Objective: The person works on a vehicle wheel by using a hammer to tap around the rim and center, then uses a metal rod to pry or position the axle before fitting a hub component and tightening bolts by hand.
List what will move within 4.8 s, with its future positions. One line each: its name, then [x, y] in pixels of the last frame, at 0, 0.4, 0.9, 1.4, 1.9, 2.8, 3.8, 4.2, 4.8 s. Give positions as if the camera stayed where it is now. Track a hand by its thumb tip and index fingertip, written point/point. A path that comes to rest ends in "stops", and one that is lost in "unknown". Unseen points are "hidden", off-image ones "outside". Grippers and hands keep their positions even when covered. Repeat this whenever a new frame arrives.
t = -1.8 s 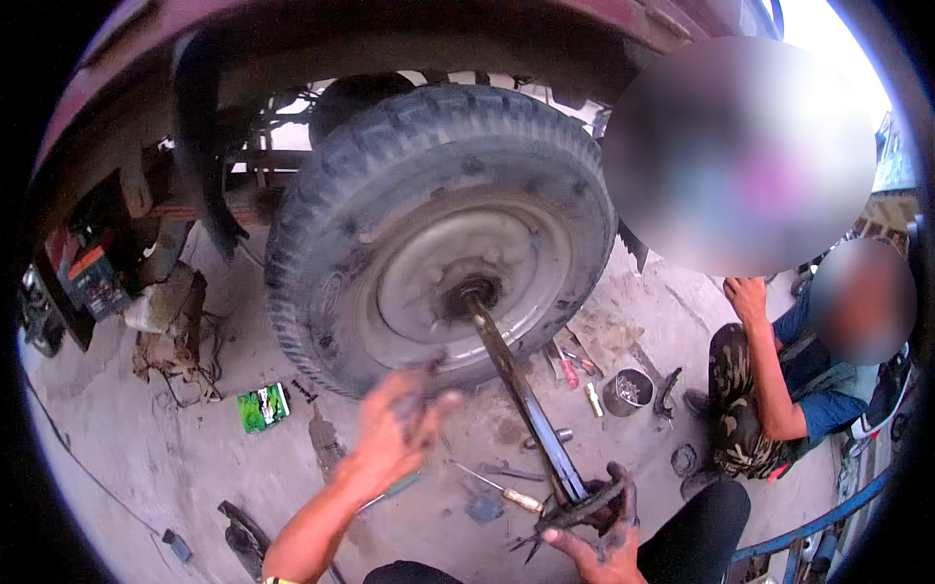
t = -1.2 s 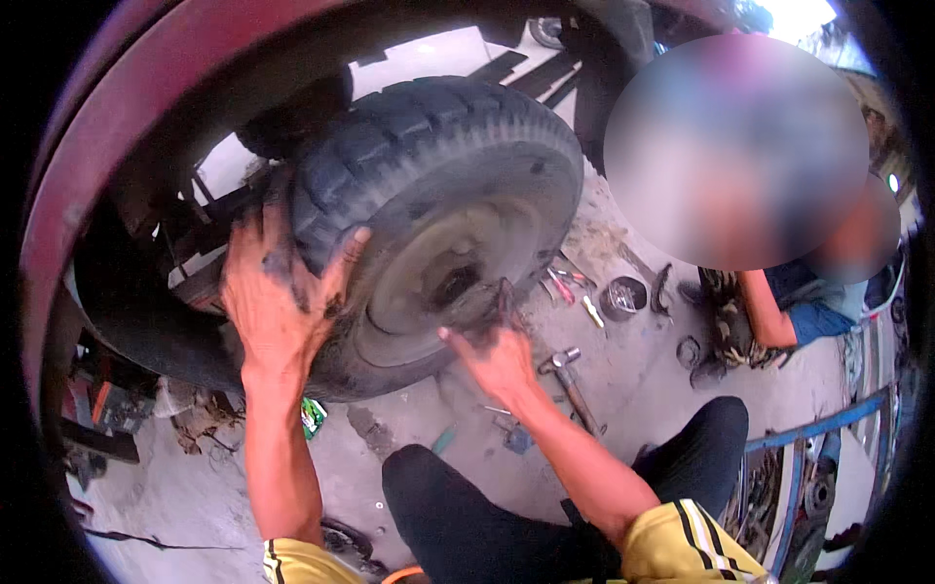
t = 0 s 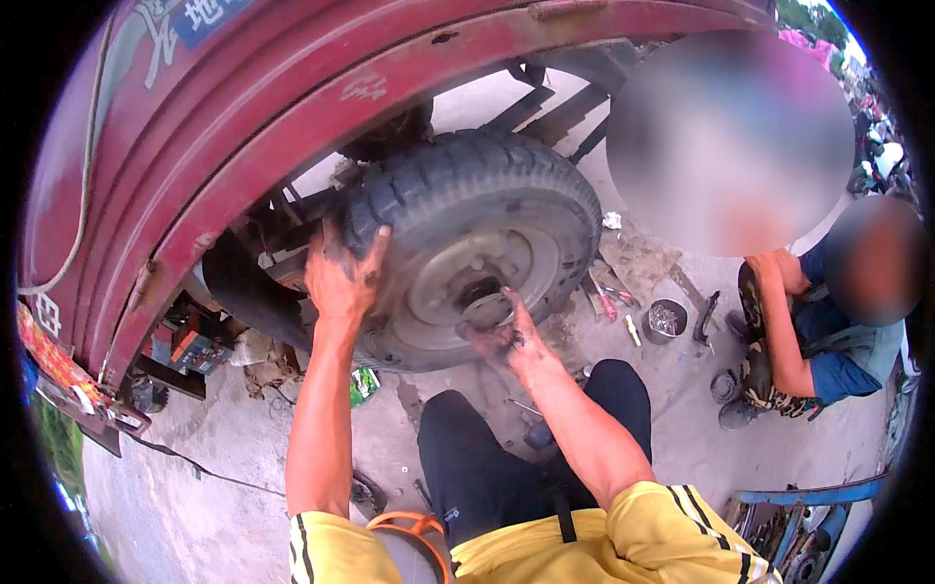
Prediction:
steel axle shaft with round flange: [488, 312] [487, 312] [488, 314] [486, 312] [478, 302] [478, 291] stops
left hand: [387, 228]/[335, 208] [389, 230]/[337, 211] [393, 229]/[336, 216] [397, 229]/[334, 215] [395, 231]/[336, 216] [390, 234]/[334, 212] [420, 213]/[350, 185] [437, 204]/[370, 175] [430, 205]/[371, 177]
right hand: [506, 290]/[473, 305] [495, 288]/[483, 303] [491, 295]/[486, 308] [492, 288]/[489, 302] [485, 276]/[475, 290] [456, 316]/[491, 296] [459, 325]/[515, 289] [458, 321]/[512, 287] [450, 316]/[503, 283]

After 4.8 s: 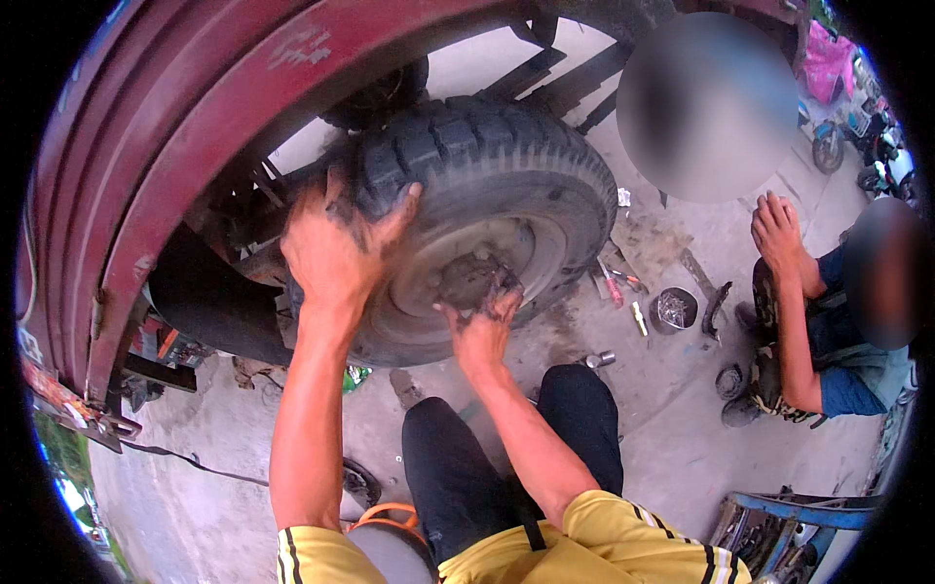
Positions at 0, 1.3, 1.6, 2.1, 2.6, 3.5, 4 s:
small dark bolt: hidden hidden hidden [378, 346] [482, 394] [500, 277] [490, 267]
left hand: [413, 192]/[342, 158] [430, 207]/[386, 141] [444, 402]/[450, 383] [394, 354]/[390, 352] [485, 391]/[482, 387] [405, 302]/[395, 284] [276, 417]/[245, 396]
right hand: [442, 308]/[502, 272] [468, 308]/[515, 262] [549, 346]/[552, 326] [570, 418]/[572, 404] [534, 425]/[531, 398] [495, 283]/[502, 265] [493, 279]/[503, 263]

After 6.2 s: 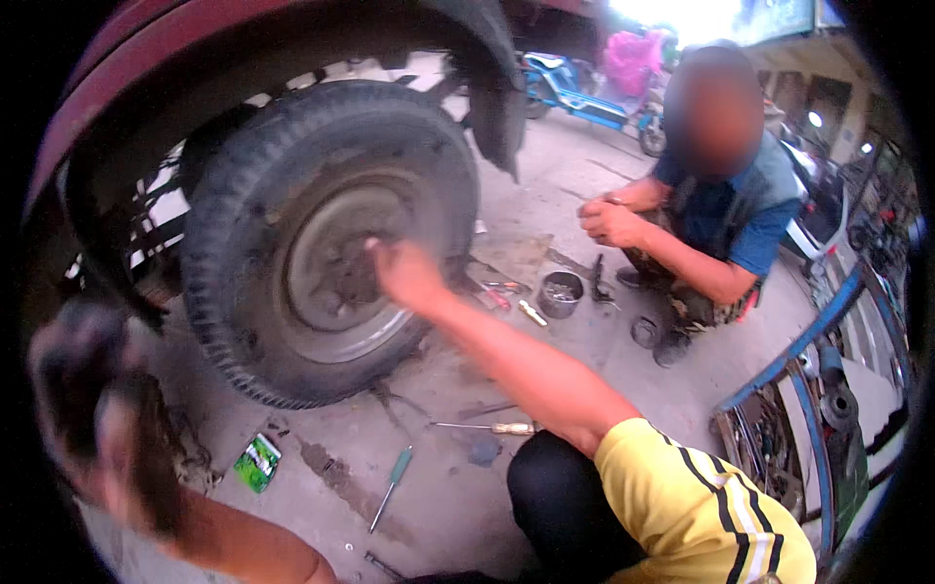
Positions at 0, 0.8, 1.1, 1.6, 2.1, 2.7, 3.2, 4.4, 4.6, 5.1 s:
small dark bolt: [371, 245] [395, 238] [408, 221] [403, 230] [398, 240] [399, 226] [394, 241] [383, 247] [385, 253] [387, 246]
left hand: [109, 398]/[78, 338] [222, 268]/[199, 240] [262, 287]/[224, 277] [297, 274]/[259, 246] [268, 304]/[240, 267] [270, 311]/[237, 268] [273, 313]/[230, 265] [260, 323]/[217, 278] stops
right hand: [369, 243]/[386, 273] [394, 230]/[403, 263] [409, 223]/[422, 224] [433, 203]/[430, 197] [398, 244]/[409, 225] [404, 214]/[406, 247] [391, 241]/[413, 251] [379, 244]/[387, 276] [374, 268]/[397, 257] [383, 242]/[384, 265]

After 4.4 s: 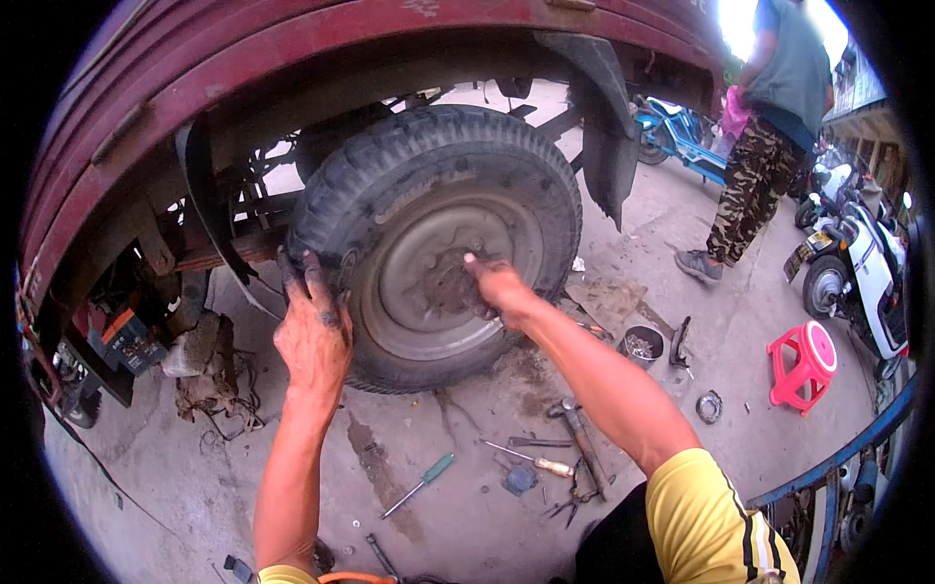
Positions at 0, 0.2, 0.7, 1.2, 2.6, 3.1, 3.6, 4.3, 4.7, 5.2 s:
left hand: [337, 303]/[305, 254] [341, 302]/[310, 252] [343, 300]/[311, 251] [343, 300]/[331, 251] [316, 423]/[307, 419] [415, 417]/[415, 413] outside unknown
right hand: [467, 258]/[468, 289] [457, 279]/[482, 273] [472, 257]/[469, 278] [481, 255]/[507, 263] [451, 258]/[470, 275] unknown

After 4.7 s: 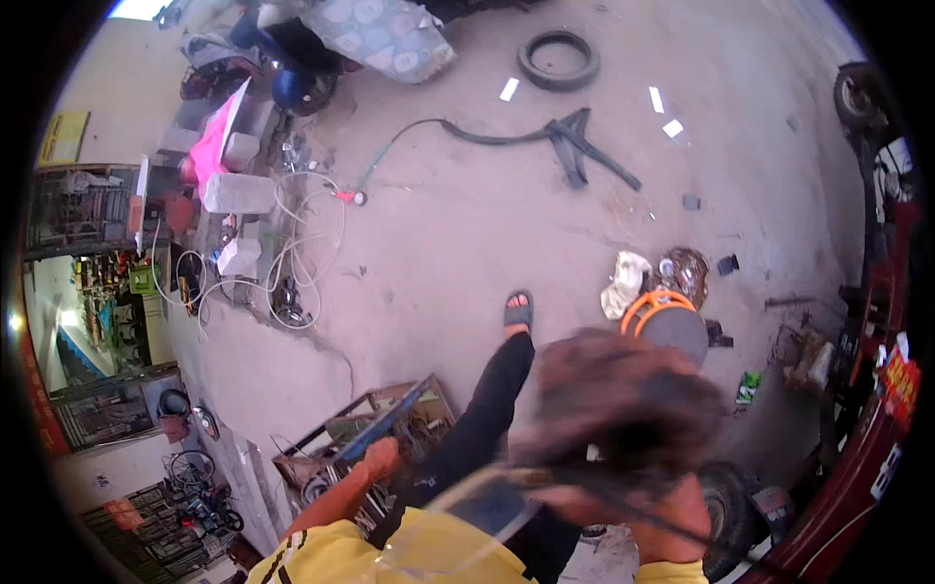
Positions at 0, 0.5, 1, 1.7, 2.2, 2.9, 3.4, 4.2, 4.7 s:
thin-framed eyeglasses: [504, 504] [275, 211] outside outside outside outside [201, 30] [165, 136] [137, 182]
left hand: [409, 458]/[398, 454] [386, 411]/[382, 412] [393, 305]/[396, 316] [365, 191]/[368, 203] [355, 228]/[360, 242] [430, 283]/[433, 293] [417, 281]/[423, 291] [301, 242]/[309, 240] [252, 238]/[259, 236]
right hand: [650, 535]/[628, 526] [328, 186]/[338, 185] outside outside outside outside [224, 12]/[223, 21] [171, 130]/[172, 133] [148, 182]/[151, 188]

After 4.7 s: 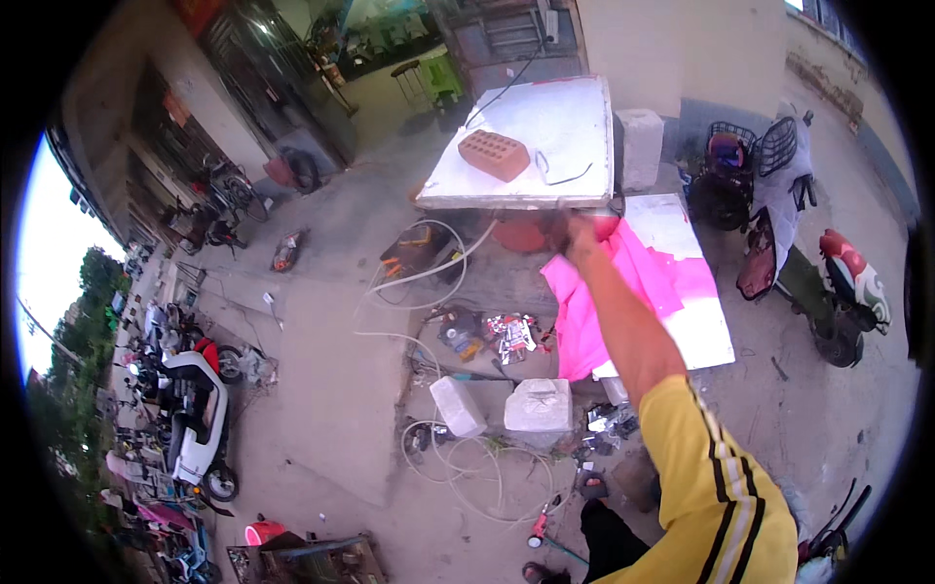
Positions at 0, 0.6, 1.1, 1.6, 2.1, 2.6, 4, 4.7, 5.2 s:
right hand: [560, 214]/[549, 224] [655, 468]/[653, 467] [519, 512]/[522, 514] [415, 536]/[419, 535] outside outside outside outside outside

